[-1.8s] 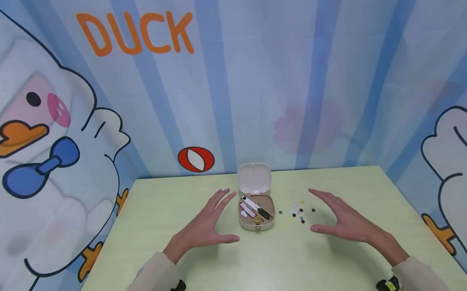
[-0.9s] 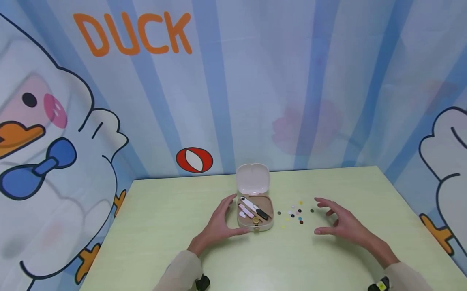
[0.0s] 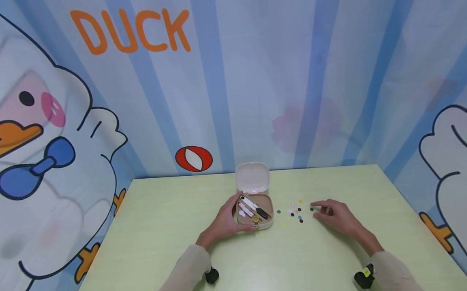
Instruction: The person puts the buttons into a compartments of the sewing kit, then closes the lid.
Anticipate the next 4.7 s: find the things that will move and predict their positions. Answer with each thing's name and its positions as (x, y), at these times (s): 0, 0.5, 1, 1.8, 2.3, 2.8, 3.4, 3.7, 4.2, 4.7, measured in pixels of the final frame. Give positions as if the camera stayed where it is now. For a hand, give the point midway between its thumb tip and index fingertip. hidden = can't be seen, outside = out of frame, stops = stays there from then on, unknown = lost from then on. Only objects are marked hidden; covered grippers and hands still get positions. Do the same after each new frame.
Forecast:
dark green button: (312, 209) (311, 209) (312, 211) (301, 211) (283, 209) (271, 210) stops
right hand: (306, 205) (305, 205) (304, 207) (295, 206) (279, 205) (267, 205) (265, 204) (264, 203) (276, 199) (291, 203)

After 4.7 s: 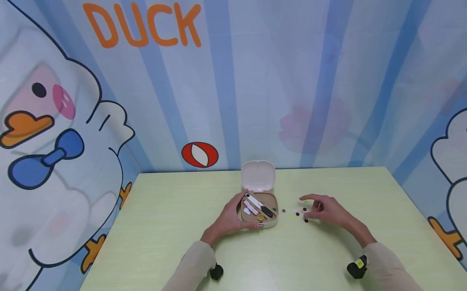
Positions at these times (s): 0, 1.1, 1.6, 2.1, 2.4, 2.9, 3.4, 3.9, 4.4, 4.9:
dark brown button: (304, 209) (305, 210) (307, 212) (302, 209) (296, 206) (283, 203) (274, 201) stops
right hand: (296, 203) (299, 206) (301, 207) (296, 205) (290, 203) (278, 199) (270, 198) (269, 198) (279, 192) (297, 196)

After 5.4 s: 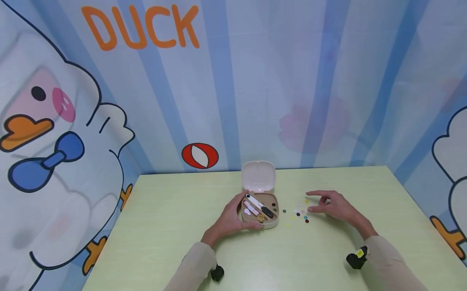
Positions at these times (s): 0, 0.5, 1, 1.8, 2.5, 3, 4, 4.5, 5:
yellow button: (306, 201) (306, 201) (306, 202) (302, 202) (288, 201) (277, 201) (269, 204) stops
right hand: (301, 198) (300, 196) (300, 198) (297, 197) (284, 195) (273, 196) (266, 200) (265, 197) (275, 191)

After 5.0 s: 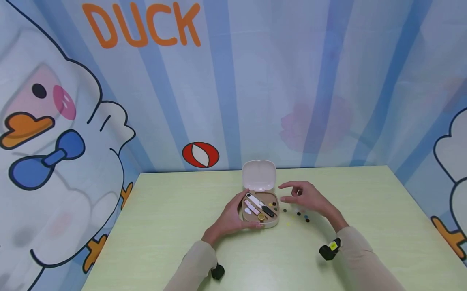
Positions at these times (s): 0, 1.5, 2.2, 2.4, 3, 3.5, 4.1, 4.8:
pale pink button: hidden (299, 204) (298, 206) (298, 205) (297, 202) (289, 198) (278, 195) (268, 199)
right hand: (276, 190) (295, 201) (294, 200) (294, 200) (292, 197) (285, 194) (275, 192) (265, 195)

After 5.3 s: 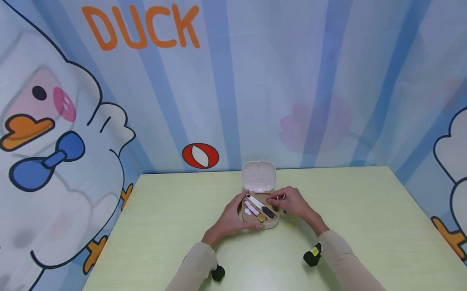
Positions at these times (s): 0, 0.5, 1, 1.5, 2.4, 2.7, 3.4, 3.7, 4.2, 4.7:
pink button: hidden hidden hidden (303, 212) (302, 211) (302, 211) (303, 211) (303, 211) (298, 207) (288, 202)
right hand: (265, 197) (270, 194) (287, 196) (295, 200) (296, 205) (297, 206) (298, 207) (298, 207) (294, 203) (284, 199)

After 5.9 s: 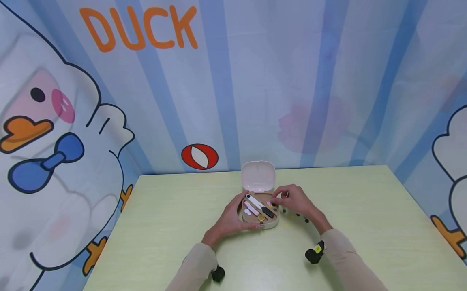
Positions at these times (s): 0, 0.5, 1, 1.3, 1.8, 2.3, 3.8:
right hand: (268, 196) (267, 196) (273, 194) (280, 196) (294, 202) (299, 208) (300, 213)

